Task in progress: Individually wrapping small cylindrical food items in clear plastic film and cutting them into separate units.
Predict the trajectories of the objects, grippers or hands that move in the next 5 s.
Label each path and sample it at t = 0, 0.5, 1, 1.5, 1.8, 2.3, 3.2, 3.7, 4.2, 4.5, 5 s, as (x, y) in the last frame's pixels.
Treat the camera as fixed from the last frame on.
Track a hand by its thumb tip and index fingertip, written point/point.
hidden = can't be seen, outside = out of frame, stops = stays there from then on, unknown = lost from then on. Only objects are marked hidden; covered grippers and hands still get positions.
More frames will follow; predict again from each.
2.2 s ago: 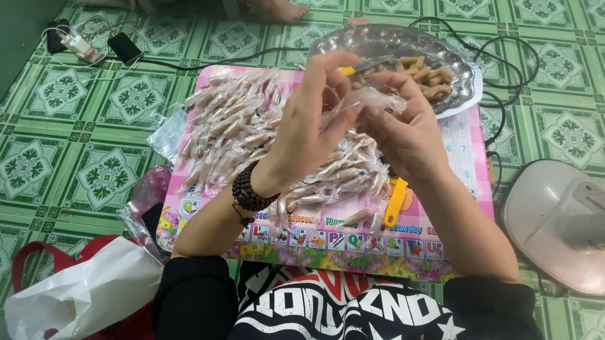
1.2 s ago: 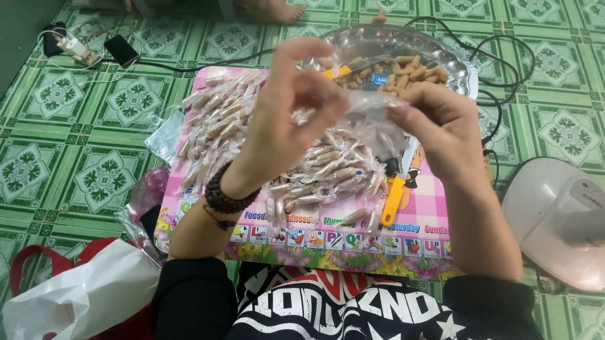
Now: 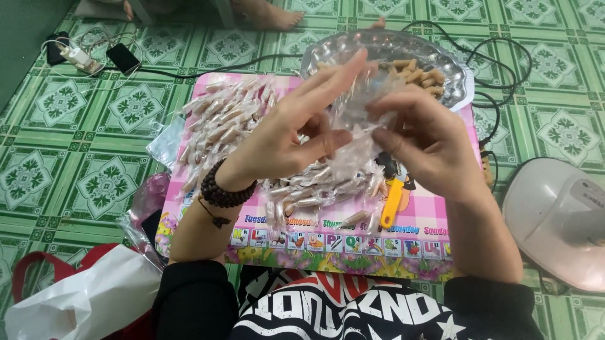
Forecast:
clear plastic film sheet: (359, 118) (363, 108) (362, 109) (375, 109) (373, 117) (357, 101) (378, 127) (393, 124) (369, 100) (376, 98) (380, 110)
small tan cylindrical candy piece: hidden hidden hidden hidden hidden hidden hidden (400, 139) (375, 116) (378, 108) (381, 112)
left hand: (352, 142)/(360, 62) (348, 160)/(352, 46) (330, 139)/(334, 35) (348, 110)/(339, 69) (345, 118)/(365, 98) (349, 120)/(375, 103) (372, 122)/(397, 111) (382, 142)/(398, 107) (358, 122)/(365, 74) (366, 126)/(371, 89) (368, 140)/(376, 95)
right hand: (378, 138)/(374, 113) (375, 157)/(371, 99) (395, 151)/(387, 78) (387, 154)/(384, 91) (389, 130)/(385, 97) (366, 129)/(391, 82) (377, 118)/(379, 94) (438, 98)/(425, 49) (395, 123)/(406, 110) (401, 116)/(417, 106) (402, 114)/(407, 98)

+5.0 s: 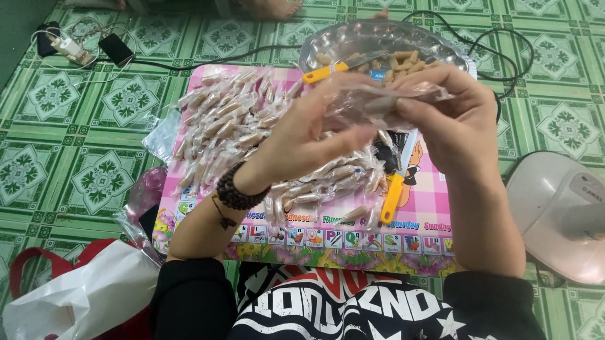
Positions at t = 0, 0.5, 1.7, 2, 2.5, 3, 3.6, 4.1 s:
clear plastic film sheet: (380, 104) (370, 100) (372, 124) (389, 141) (377, 141) (378, 137) (376, 120) (376, 130)
small tan cylindrical candy piece: (381, 106) (379, 104) (385, 131) (402, 150) (403, 150) (397, 147) (393, 128) (385, 141)
left hand: (367, 135)/(376, 88) (367, 113)/(363, 83) (377, 147)/(360, 152) (346, 191)/(334, 148) (356, 159)/(342, 158) (367, 165)/(337, 159) (356, 162)/(323, 149) (346, 140)/(333, 137)
right hand: (403, 108)/(408, 92) (392, 116)/(398, 94) (410, 131)/(431, 123) (426, 154)/(447, 143) (429, 149)/(455, 143) (431, 143)/(439, 113) (408, 144)/(421, 101) (390, 156)/(389, 116)

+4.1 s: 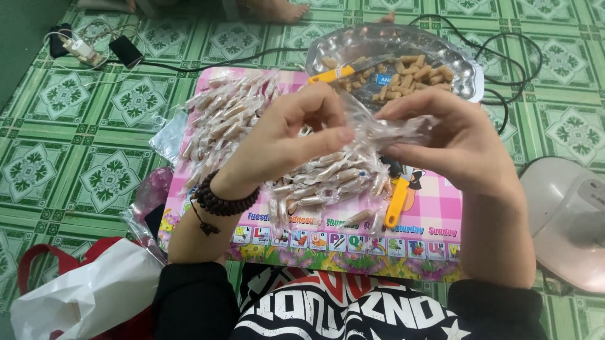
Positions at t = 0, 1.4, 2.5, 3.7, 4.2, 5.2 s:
clear plastic film sheet: (380, 130) (350, 164) (355, 149) (346, 157) (330, 158) (350, 171)
small tan cylindrical candy piece: (389, 142) hidden hidden hidden hidden (352, 179)
left hand: (349, 141)/(336, 138) (349, 180)/(336, 157) (305, 138)/(315, 140) (321, 147)/(327, 143) (303, 141)/(313, 139) (353, 188)/(365, 156)
right hand: (394, 157)/(393, 116) (361, 180)/(355, 177) (440, 140)/(438, 136) (379, 176)/(377, 170) (354, 204)/(358, 191) (364, 177)/(364, 166)

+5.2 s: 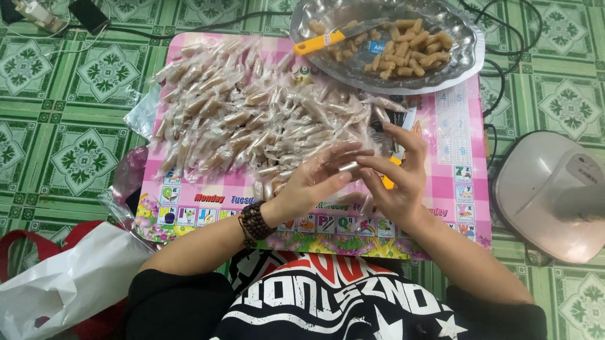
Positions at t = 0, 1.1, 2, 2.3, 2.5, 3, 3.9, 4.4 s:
clear plastic film sheet: (345, 159) (356, 154) (354, 158) (354, 159) (350, 159) (347, 164) (356, 164) (368, 166)
small tan cylindrical candy piece: (348, 167) (355, 164) (357, 160) (356, 161) (354, 163) (351, 164) (360, 166) (360, 168)
left hand: (349, 177)/(362, 143) (345, 167)/(347, 146) (345, 170)/(331, 130) (352, 176)/(358, 166) (352, 172)/(349, 167) (336, 165)/(340, 163) (346, 167)/(358, 160) (346, 162)/(354, 162)
right hand: (361, 165)/(360, 153) (368, 161)/(371, 155) (364, 166)/(363, 158) (368, 169)/(364, 161) (362, 172)/(355, 163) (361, 168)/(361, 166) (381, 156)/(356, 148) (360, 174)/(358, 151)

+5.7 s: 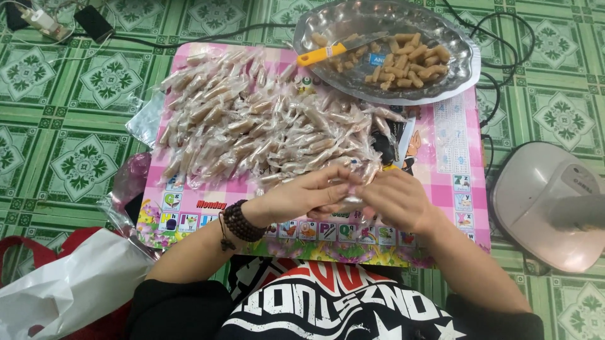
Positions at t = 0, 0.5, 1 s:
small tan cylindrical candy piece: (353, 199) (361, 184) hidden
left hand: (348, 186)/(356, 188) (350, 186)/(361, 165) (343, 189)/(350, 195)
right hand: (361, 211)/(353, 193) (370, 171)/(364, 199) (360, 200)/(358, 189)

